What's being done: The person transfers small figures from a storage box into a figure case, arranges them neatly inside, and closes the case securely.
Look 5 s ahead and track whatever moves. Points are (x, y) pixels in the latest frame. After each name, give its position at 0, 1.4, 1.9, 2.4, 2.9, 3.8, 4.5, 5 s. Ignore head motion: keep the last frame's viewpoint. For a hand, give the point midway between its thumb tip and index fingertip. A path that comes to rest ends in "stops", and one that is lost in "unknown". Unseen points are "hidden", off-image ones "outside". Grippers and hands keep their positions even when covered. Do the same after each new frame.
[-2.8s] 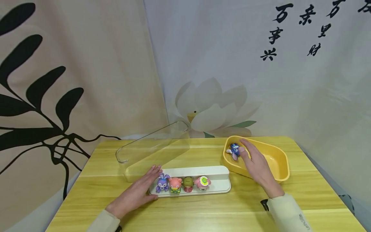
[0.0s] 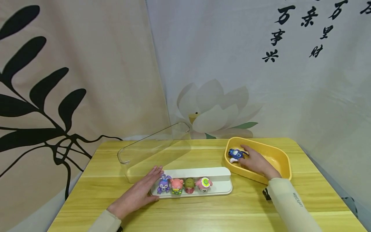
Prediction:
blue big-eared figure: (237, 154) (236, 153) (238, 146) (236, 152) (232, 161) (228, 178) (223, 183) (221, 183)
right hand: (236, 152) (233, 152) (236, 145) (233, 150) (230, 160) (222, 177) (219, 183) (216, 182)

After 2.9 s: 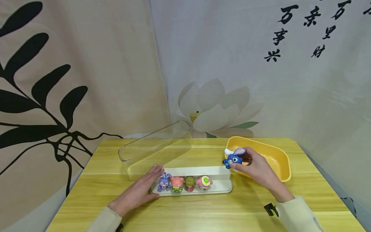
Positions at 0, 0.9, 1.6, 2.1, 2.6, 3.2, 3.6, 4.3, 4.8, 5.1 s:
blue big-eared figure: (233, 160) (228, 177) (224, 182) stops
left hand: (158, 183) (158, 182) (158, 183) (158, 183) (158, 182) (151, 176) (132, 158) (124, 152) (129, 153) (128, 150)
right hand: (230, 159) (222, 176) (219, 182) (216, 181) (217, 179) (222, 160) (219, 150) (206, 137) (206, 138) unknown

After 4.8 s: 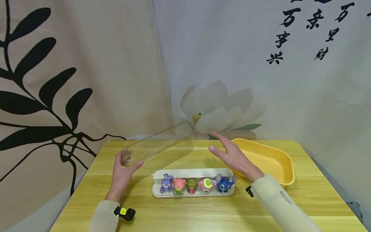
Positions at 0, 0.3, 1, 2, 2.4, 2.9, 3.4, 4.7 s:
clear plastic case cover: (158, 150) (160, 147) (172, 141) (188, 146) (193, 152) (195, 160) (196, 166) (193, 174)
left hand: (131, 154) (131, 151) (136, 145) (147, 146) (152, 149) (156, 155) (159, 160) (159, 168)

